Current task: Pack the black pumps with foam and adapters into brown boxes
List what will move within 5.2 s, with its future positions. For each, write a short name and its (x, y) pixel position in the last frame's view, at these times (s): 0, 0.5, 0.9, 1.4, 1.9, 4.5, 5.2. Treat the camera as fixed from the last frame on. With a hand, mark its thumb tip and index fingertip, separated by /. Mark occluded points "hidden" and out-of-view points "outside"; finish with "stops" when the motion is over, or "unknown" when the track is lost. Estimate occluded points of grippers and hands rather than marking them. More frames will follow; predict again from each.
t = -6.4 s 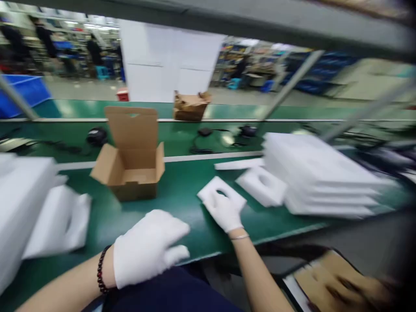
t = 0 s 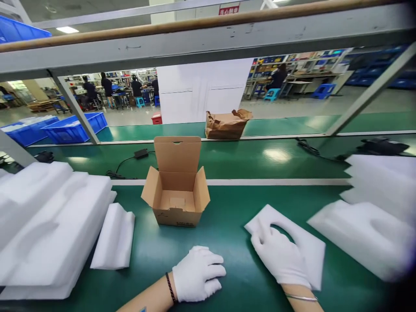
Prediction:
black power adapter with cable: (353, 158) (353, 158) (353, 158) (353, 158) (353, 158) (254, 174) (234, 244)
left hand: (222, 287)/(221, 277) (222, 286)/(221, 277) (223, 286)/(221, 277) (223, 288)/(220, 278) (223, 287)/(220, 276) (186, 272)/(191, 258) outside/(237, 300)
right hand: (259, 231)/(262, 226) (258, 230)/(261, 224) (258, 230)/(262, 226) (258, 229)/(261, 225) (258, 230)/(260, 222) (251, 162)/(257, 174) (234, 210)/(230, 204)

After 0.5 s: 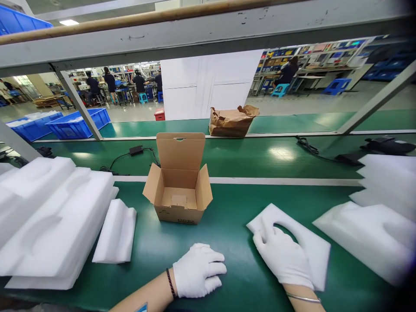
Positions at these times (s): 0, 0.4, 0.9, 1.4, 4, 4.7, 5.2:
black pump: (386, 146) (386, 146) (386, 146) (386, 146) (386, 146) (386, 146) (280, 148)
black power adapter with cable: (354, 158) (354, 158) (354, 158) (354, 158) (261, 173) (238, 242) (238, 242)
left hand: (224, 284)/(222, 275) (224, 284)/(223, 276) (224, 286)/(221, 276) (224, 286)/(222, 275) (187, 269)/(192, 255) outside/(239, 299) unknown
right hand: (262, 231)/(266, 224) (262, 230)/(266, 226) (262, 229)/(266, 225) (263, 231)/(265, 222) (257, 160)/(263, 173) (239, 210)/(234, 203) (259, 151)/(281, 147)

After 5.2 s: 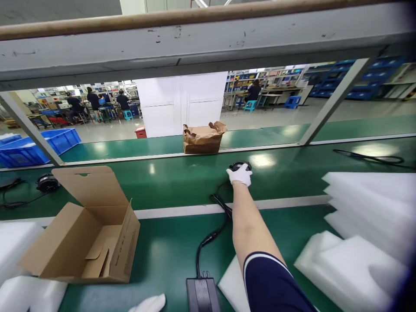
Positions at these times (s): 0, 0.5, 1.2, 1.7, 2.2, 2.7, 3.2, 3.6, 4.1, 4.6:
white foam insert with round hole: (234, 284) (234, 284) (234, 284) (250, 311) (173, 301) outside outside outside outside outside
white foam block with recess: (31, 296) (31, 296) (31, 296) (31, 296) (31, 296) (31, 296) (31, 296) (31, 296) outside outside
open brown cardboard box: (94, 234) (94, 234) (94, 234) (94, 234) (94, 234) (94, 234) (94, 234) (94, 234) (119, 214) (123, 195)
black pump: (240, 168) (223, 165) hidden hidden hidden hidden hidden hidden hidden hidden
right hand: (225, 169)/(245, 165) (237, 163)/(229, 162) outside/(101, 303) outside outside outside outside/(107, 307) outside outside outside

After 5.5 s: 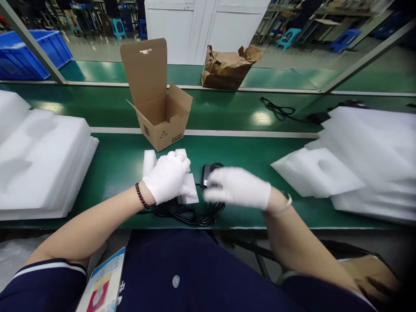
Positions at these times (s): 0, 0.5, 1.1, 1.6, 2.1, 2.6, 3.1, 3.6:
white foam insert with round hole: (185, 178) (188, 180) (186, 168) (186, 180) (187, 182) (187, 184) (186, 174) (186, 176)
white foam block with recess: (150, 169) (155, 183) (154, 183) (152, 179) (153, 181) (154, 177) stops
black pump: (167, 188) (171, 184) (167, 181) (168, 184) (168, 181) (168, 181) (168, 178) (167, 185)
left hand: (195, 193)/(184, 171) (193, 158)/(189, 154) (181, 159)/(186, 153) (180, 155)/(183, 151) (179, 157)/(178, 153) (177, 157)/(180, 160) (183, 155)/(181, 158) (174, 156)/(181, 157)
right hand: (199, 197)/(205, 189) (226, 134)/(211, 154) (163, 200)/(173, 177) (171, 235)/(167, 197) (176, 149)/(176, 154) (190, 159)/(193, 161) (181, 195)/(182, 196) (194, 202)/(189, 203)

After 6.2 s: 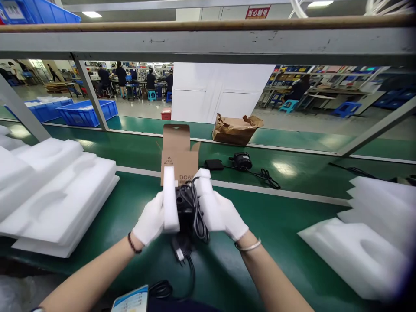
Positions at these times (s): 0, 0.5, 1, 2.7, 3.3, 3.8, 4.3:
white foam block with recess: (170, 199) hidden hidden (203, 187) (174, 196) stops
open brown cardboard box: (179, 159) (179, 159) (179, 159) (186, 180) (184, 177) (181, 177) (181, 186)
black pump: (186, 200) (184, 186) (182, 174) hidden hidden hidden hidden
black power adapter with cable: (181, 246) (181, 246) (181, 246) (252, 202) (188, 182) (184, 192) (185, 186)

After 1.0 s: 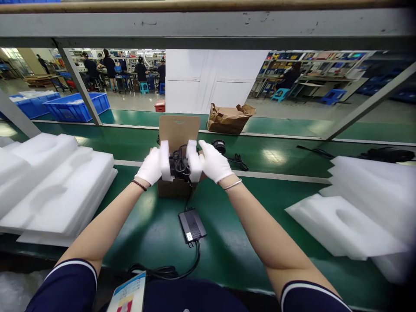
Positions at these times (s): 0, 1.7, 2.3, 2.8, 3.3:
white foam block with recess: hidden (200, 169) (175, 178) stops
open brown cardboard box: (178, 169) (191, 170) (183, 165) (183, 166) (181, 175)
black power adapter with cable: (192, 225) (248, 180) (186, 170) (183, 179) (183, 174)
right hand: (198, 159)/(195, 156) (230, 185)/(232, 168) (186, 164)/(183, 160) unknown

